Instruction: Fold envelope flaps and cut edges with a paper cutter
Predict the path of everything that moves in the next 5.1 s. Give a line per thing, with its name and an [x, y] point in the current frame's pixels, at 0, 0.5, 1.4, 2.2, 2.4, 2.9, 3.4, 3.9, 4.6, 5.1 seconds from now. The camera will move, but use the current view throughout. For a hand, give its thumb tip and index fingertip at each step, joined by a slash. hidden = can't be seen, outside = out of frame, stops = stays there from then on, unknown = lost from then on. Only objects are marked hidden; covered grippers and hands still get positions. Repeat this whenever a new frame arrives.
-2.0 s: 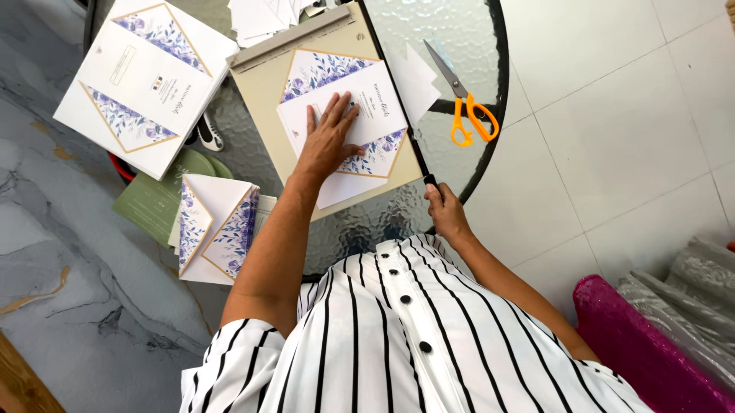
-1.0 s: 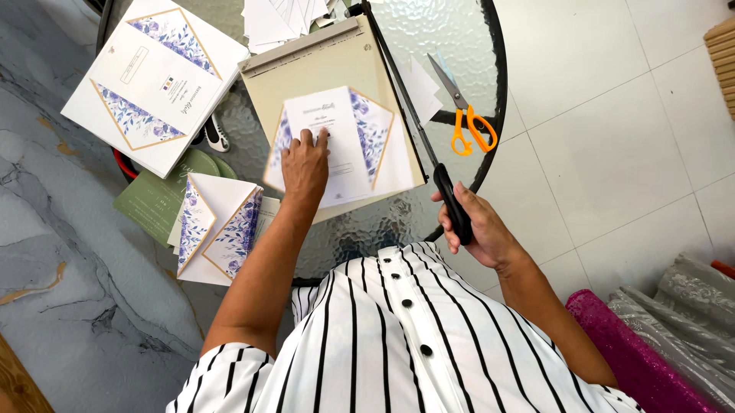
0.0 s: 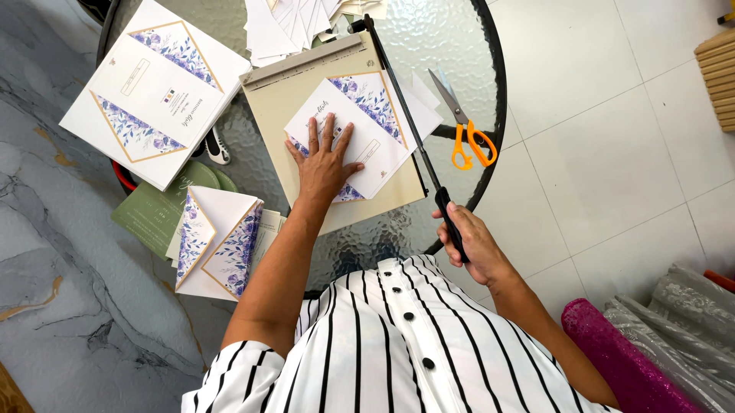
right hand: [451, 203]/[434, 216] [449, 202]/[433, 215] [450, 202]/[434, 215] [449, 203]/[433, 215] [448, 203]/[434, 216] [447, 203]/[434, 218] [442, 204]/[431, 220] [440, 203]/[430, 219] [437, 205]/[430, 220] [433, 206]/[425, 220]

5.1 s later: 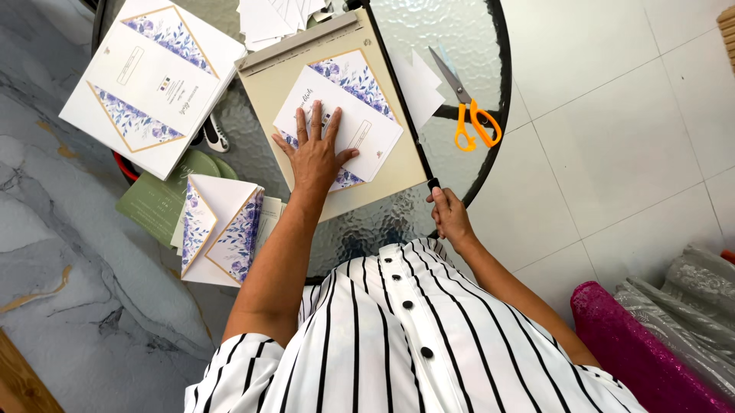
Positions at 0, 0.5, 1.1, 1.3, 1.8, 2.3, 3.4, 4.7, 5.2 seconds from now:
white envelope sheet with purple floral flaps: [338, 123] [332, 127] [342, 132] [345, 129] [352, 121] stops
left hand: [356, 150]/[339, 110] [351, 150]/[327, 113] [349, 154]/[330, 122] [358, 155]/[335, 118] [365, 150]/[340, 111] stops

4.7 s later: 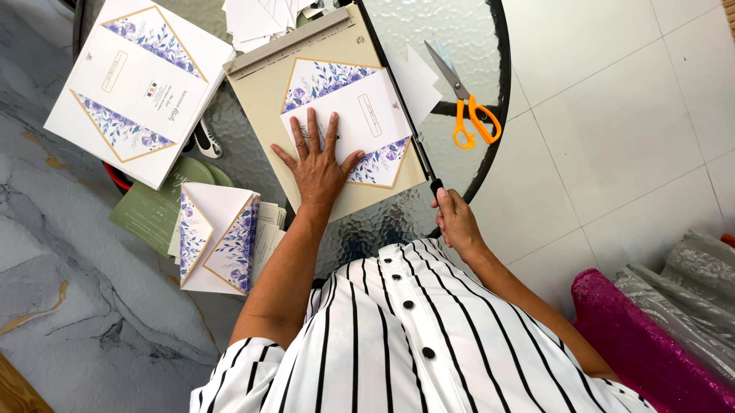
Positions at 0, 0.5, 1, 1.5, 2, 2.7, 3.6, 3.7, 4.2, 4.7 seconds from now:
white envelope sheet with purple floral flaps: [346, 122] [345, 122] [346, 122] [344, 122] [343, 147] [330, 153] [330, 161] [338, 167] [354, 186] [363, 179]
paper cutter blade arm with black handle: [408, 117] [408, 117] [408, 117] [402, 110] [398, 111] [395, 106] [398, 118] [398, 119] [397, 119] [379, 121]
left hand: [361, 151]/[335, 114] [360, 152]/[335, 114] [360, 152]/[335, 114] [360, 152]/[334, 114] [355, 178]/[332, 139] [320, 187]/[273, 160] [354, 215]/[325, 167] [356, 232]/[337, 179] [335, 232]/[350, 203] [342, 226]/[359, 190]
right hand: [442, 189]/[433, 207] [441, 189]/[432, 206] [441, 189]/[432, 206] [436, 189]/[429, 205] [435, 191]/[426, 205] [420, 198]/[428, 210] [420, 204]/[425, 217] [420, 204]/[425, 217] [418, 204]/[424, 217] [399, 256]/[397, 207]

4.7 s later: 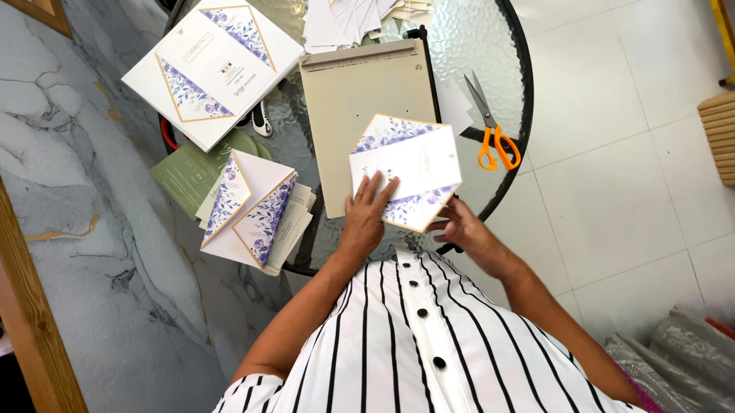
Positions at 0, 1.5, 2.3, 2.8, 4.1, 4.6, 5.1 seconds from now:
white envelope sheet with purple floral flaps: [404, 170] [484, 117] stops
white envelope sheet with purple floral flaps: [212, 64] [212, 64] [208, 62] [207, 56] [347, 105] [367, 105] [378, 109]
paper cutter blade arm with black handle: [438, 112] [438, 112] [438, 112] [438, 112] [445, 139] [472, 136] [469, 135]
left hand: [373, 214]/[397, 180] [286, 79]/[290, 45] [292, 67]/[295, 42] [290, 58]/[283, 33] [385, 171]/[386, 148] [392, 184]/[398, 160] [406, 183]/[410, 159]
right hand: [442, 222]/[434, 196] [505, 166]/[537, 157] [491, 182]/[506, 171] [505, 193]/[519, 183] [451, 209]/[446, 220] [480, 192]/[469, 211] [478, 198]/[465, 214]

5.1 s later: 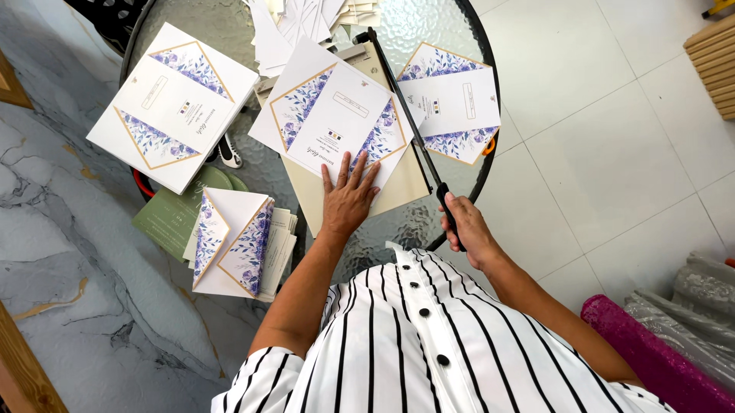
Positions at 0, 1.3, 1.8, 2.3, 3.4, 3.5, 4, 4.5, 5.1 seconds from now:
left hand: [379, 188]/[380, 163] [379, 174]/[367, 144] [379, 175]/[367, 145] unknown

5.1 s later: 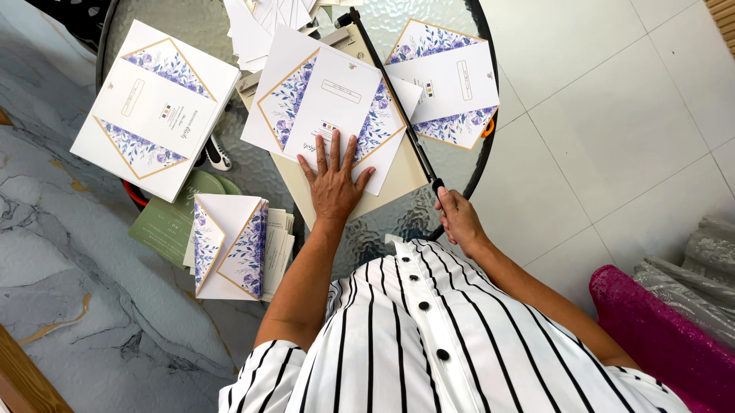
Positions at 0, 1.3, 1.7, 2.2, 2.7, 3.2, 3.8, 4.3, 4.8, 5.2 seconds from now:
white envelope sheet with purple floral flaps: [332, 109] [332, 165] [344, 146] [345, 136] stops
paper cutter blade arm with black handle: [407, 119] [417, 131] [417, 132] [416, 130] [415, 130] [415, 129] stops
left hand: [373, 168]/[355, 137] [361, 181]/[353, 152] [380, 167]/[369, 132] [381, 158]/[367, 122] stops
right hand: [442, 187]/[437, 208] [457, 179]/[443, 200] [456, 183]/[442, 201] [454, 184]/[441, 202] [454, 184]/[441, 202] [452, 186]/[439, 204] [453, 186]/[440, 203] [450, 186]/[439, 204] stops

